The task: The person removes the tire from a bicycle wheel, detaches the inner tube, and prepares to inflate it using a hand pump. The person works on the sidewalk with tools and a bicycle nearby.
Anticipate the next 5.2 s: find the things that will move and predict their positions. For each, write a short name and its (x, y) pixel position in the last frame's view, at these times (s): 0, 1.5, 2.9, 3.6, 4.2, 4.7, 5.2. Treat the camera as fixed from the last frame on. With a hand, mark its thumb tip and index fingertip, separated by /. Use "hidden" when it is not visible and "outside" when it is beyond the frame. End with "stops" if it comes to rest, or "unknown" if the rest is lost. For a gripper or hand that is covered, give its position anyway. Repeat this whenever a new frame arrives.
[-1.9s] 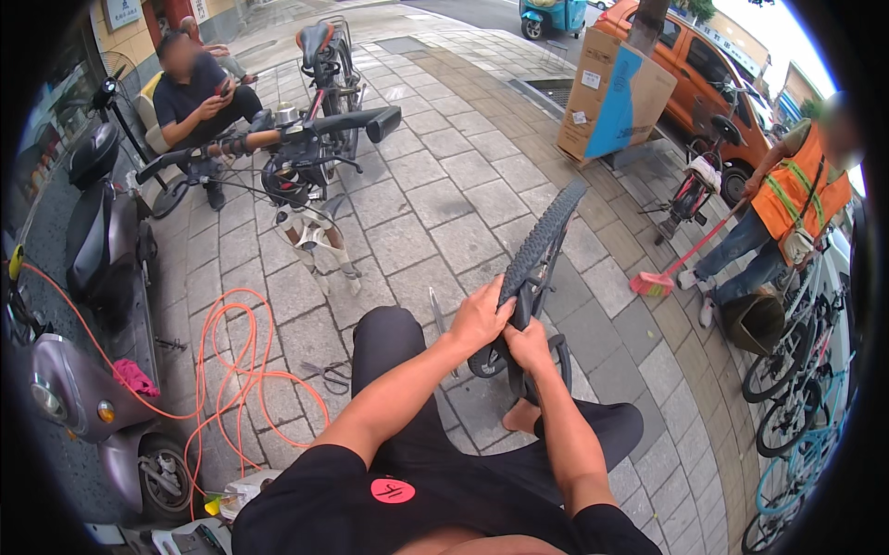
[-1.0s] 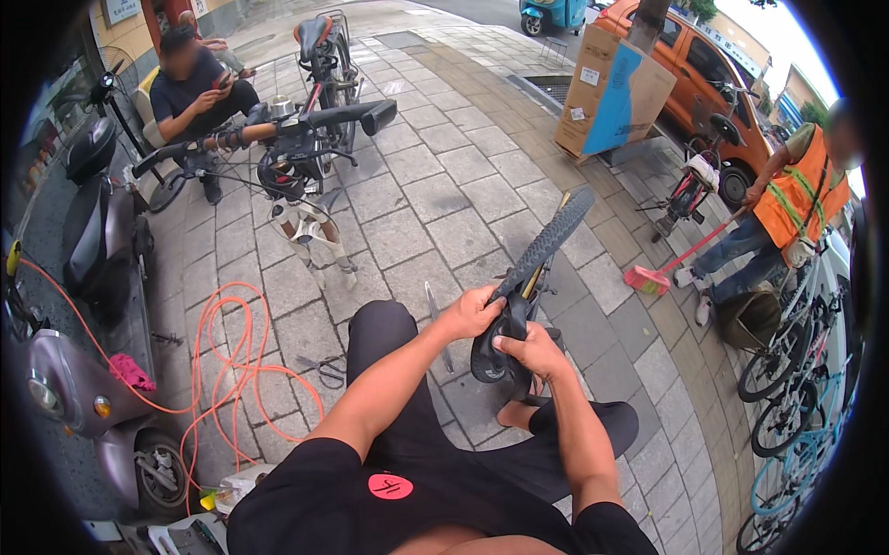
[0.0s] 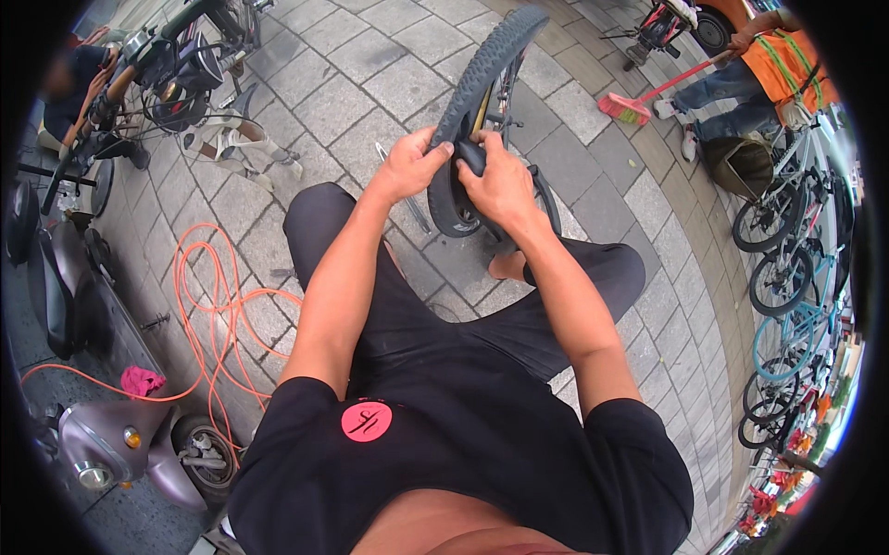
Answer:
bicycle wheel with knobby black tire: (483, 118) (459, 117) (433, 132) (431, 136) (446, 136) (470, 144) (473, 142)
black rubber inner tube: (479, 173) (470, 208) (472, 215) (448, 228) (470, 226) (526, 219) (514, 233)
left hand: (451, 147)/(458, 139) (435, 166)/(428, 148) (406, 175)/(396, 176) (393, 186)/(388, 183) (422, 176)/(413, 180) (464, 180)/(461, 183) (473, 185)/(471, 189)
right hand: (463, 165)/(482, 138) (451, 181)/(460, 175) (425, 184)/(422, 184) (411, 197)/(416, 192) (428, 219)/(447, 182) (489, 197)/(497, 193) (484, 211)/(490, 210)

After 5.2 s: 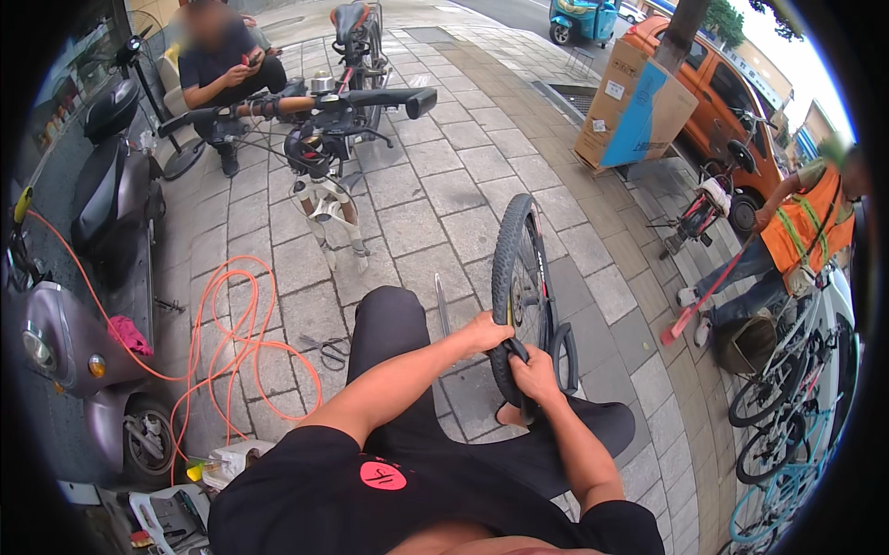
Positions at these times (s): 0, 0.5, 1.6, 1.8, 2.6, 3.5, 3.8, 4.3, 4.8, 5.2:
bicycle wheel with knobby black tire: (521, 298) (513, 290) (539, 298) (538, 300) (540, 294) (540, 298) (538, 303) (530, 300) (526, 298) (518, 293)
black rubber inner tube: (531, 380) (536, 337) (542, 359) (539, 359) (551, 358) (544, 358) (545, 363) (545, 359) (537, 352) (530, 341)
left hand: (510, 333)/(507, 336) (523, 286)/(522, 290) (537, 323)/(531, 303) (534, 330)/(532, 305) (544, 314)/(540, 313) (543, 328)/(542, 322) (542, 327)/(540, 322) (531, 330)/(529, 326) (517, 325)/(511, 309) (500, 320)/(501, 303)
right hand: (513, 356)/(516, 358) (518, 310)/(515, 315) (545, 323)/(542, 331) (545, 321)/(548, 330) (550, 307)/(556, 318) (550, 314)/(556, 319) (544, 316)/(550, 320) (535, 314)/(543, 323) (535, 313)/(537, 313) (527, 306)/(528, 303)

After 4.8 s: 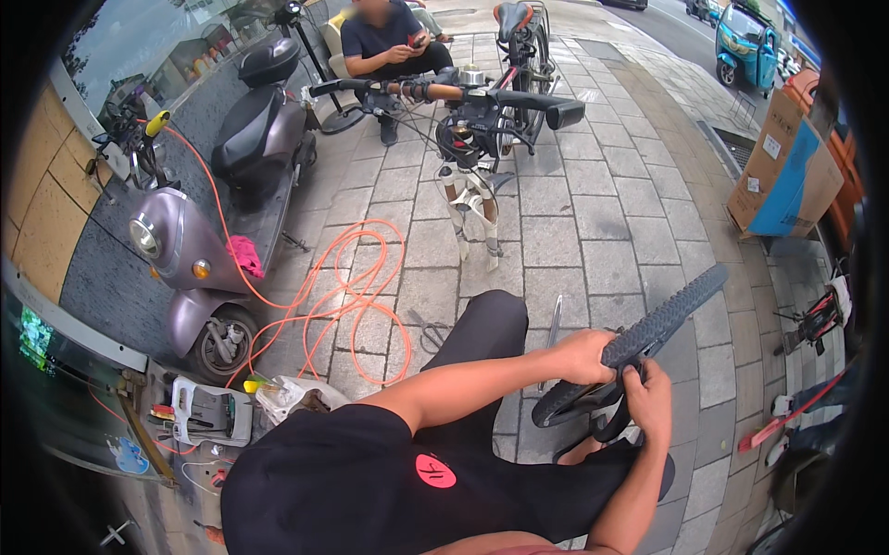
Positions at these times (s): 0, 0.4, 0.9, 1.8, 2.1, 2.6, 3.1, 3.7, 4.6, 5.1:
bicycle wheel with knobby black tire: (629, 352) (623, 344) (621, 349) (595, 367) (641, 372) (676, 347) (694, 350) (654, 359) (623, 348) (623, 332)
black rubber inner tube: (621, 411) (615, 403) (611, 405) (617, 387) (602, 402) stops
long flat metal tire lever: (554, 325) (554, 325) (554, 325) (554, 325) (554, 325) (542, 345) (574, 335) (650, 304) (637, 370) (627, 375)
left hand: (609, 377)/(611, 358) (596, 366)/(604, 348) (592, 377)/(594, 351) (654, 304)/(625, 288) (664, 284)/(658, 306) (544, 365)/(534, 364) (542, 358)/(534, 359) (636, 294)/(636, 300) (642, 323)/(622, 295) (615, 302)/(629, 269)
right hand: (631, 372)/(634, 371) (626, 361)/(629, 358) (624, 356)/(626, 360) (658, 335)/(678, 325) (659, 341)/(700, 331) (684, 370)/(721, 365) (660, 383)/(698, 380) (634, 345)/(645, 330) (622, 365)/(622, 358) (607, 383)/(616, 375)

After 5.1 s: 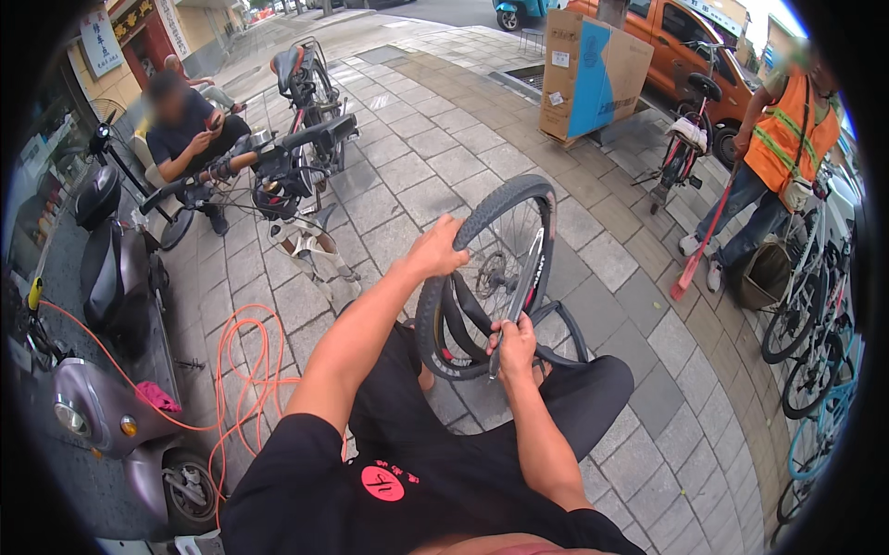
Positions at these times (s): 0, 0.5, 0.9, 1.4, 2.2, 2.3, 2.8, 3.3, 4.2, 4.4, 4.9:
bicycle wheel with knobby black tire: (489, 275) (496, 275) (496, 278) (490, 284) (489, 292) (490, 290) (488, 292) (489, 288) (508, 294) stops
black rubber inner tube: (483, 336) (483, 336) (483, 336) (483, 336) (483, 336) (483, 336) (483, 336) (483, 336) (488, 326) (481, 322) (524, 316)
long flat metal tire lever: (515, 305) (497, 318) (492, 316) (468, 340) (474, 345) (471, 342) (457, 354) (542, 409) (489, 416) (479, 417) (479, 417)
left hand: (467, 256)/(465, 224) (441, 285)/(442, 228) (429, 298)/(439, 242) (410, 318)/(413, 279) (404, 335)/(411, 295) (405, 336)/(411, 295) (403, 337)/(409, 294) (422, 315)/(437, 279) (470, 309)/(478, 279) (473, 306)/(483, 273) (466, 298)/(469, 267)
right hand: (504, 322)/(510, 312) (497, 363)/(500, 344) (510, 355)/(507, 341) (490, 374)/(486, 360) (484, 363)/(476, 356) (481, 367)/(472, 362) (482, 374)/(473, 371) (582, 415)/(567, 407) (479, 312)/(491, 292) (482, 309)/(490, 291) (549, 271)/(566, 255)

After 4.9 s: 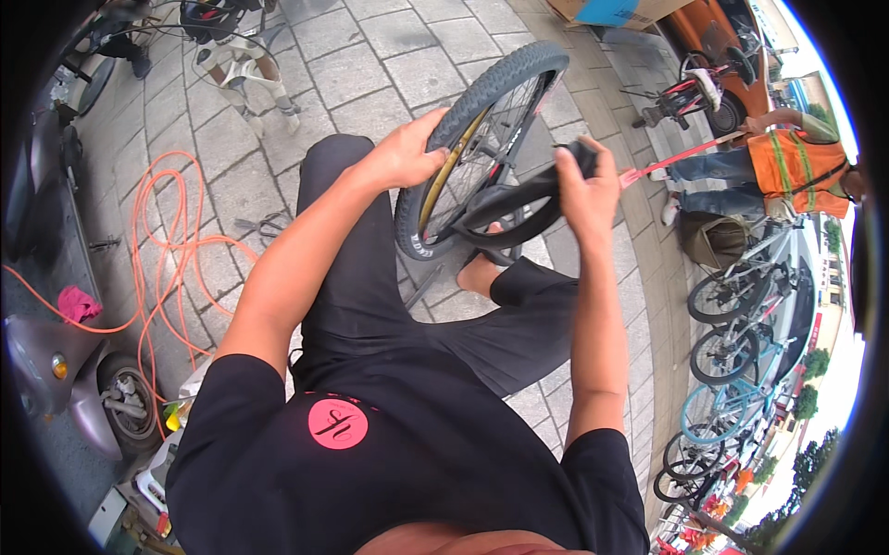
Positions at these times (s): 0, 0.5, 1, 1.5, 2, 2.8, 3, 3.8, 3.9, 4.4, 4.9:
bicycle wheel with knobby black tire: (478, 150) (448, 127) (423, 124) (443, 111) stops
black rubber inner tube: (535, 201) (556, 197) (579, 149) (556, 105) (548, 124) (526, 92) (506, 87) (446, 193) (436, 187) (266, 218) (247, 215)
left hand: (445, 152)/(453, 115) (416, 98)/(397, 76) (365, 69)/(346, 60) (510, 86)/(503, 83) (486, 106)/(507, 96) (477, 79)/(495, 68) (470, 77)/(488, 66) (428, 147)/(437, 116) (413, 137)/(409, 104) (265, 121)/(317, 117) (187, 104)/(221, 91)
right hand: (562, 151)/(582, 140) (591, 162)/(601, 162) (594, 146)/(608, 144) (542, 111)/(558, 94) (528, 142)/(514, 128) (508, 126)/(516, 113) (497, 123)/(510, 109) (451, 157)/(448, 168) (451, 143)/(445, 151) (276, 120)/(299, 118) (360, 139)/(370, 144)

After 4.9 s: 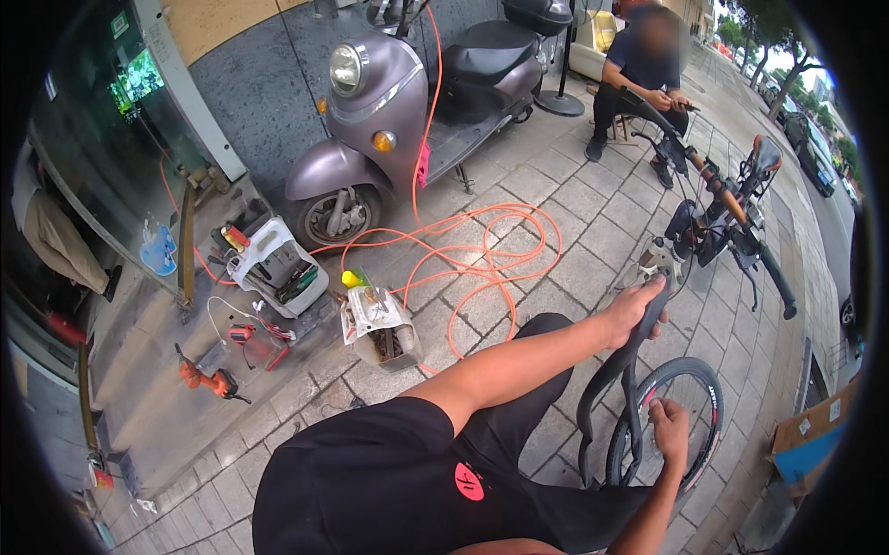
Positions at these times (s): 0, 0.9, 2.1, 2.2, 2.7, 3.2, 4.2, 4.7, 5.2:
black rubber inner tube: (621, 368) (616, 288) (399, 282) (398, 286) (433, 240) (503, 227) (503, 224) (403, 234) (388, 201)
tire inflator gun: hidden hidden hidden hidden hidden outside outside outside (526, 59)
orange air hose: (479, 261) (479, 261) (479, 261) (479, 261) (479, 261) (446, 90) (452, 42) (480, 36) (509, 70)
left hand: (658, 279)/(665, 296) (554, 229)/(558, 240) (377, 332)/(384, 353) (381, 331)/(392, 351) (455, 262)/(467, 272) (545, 232)/(554, 244) (516, 222)/(541, 237) (374, 254)/(388, 272) (328, 160)/(340, 186)
right hand: (654, 403)/(650, 411) (571, 491)/(567, 493) (509, 14)/(507, 25) (487, 2)/(484, 10) outside outside outside outside (531, 70)/(537, 83)

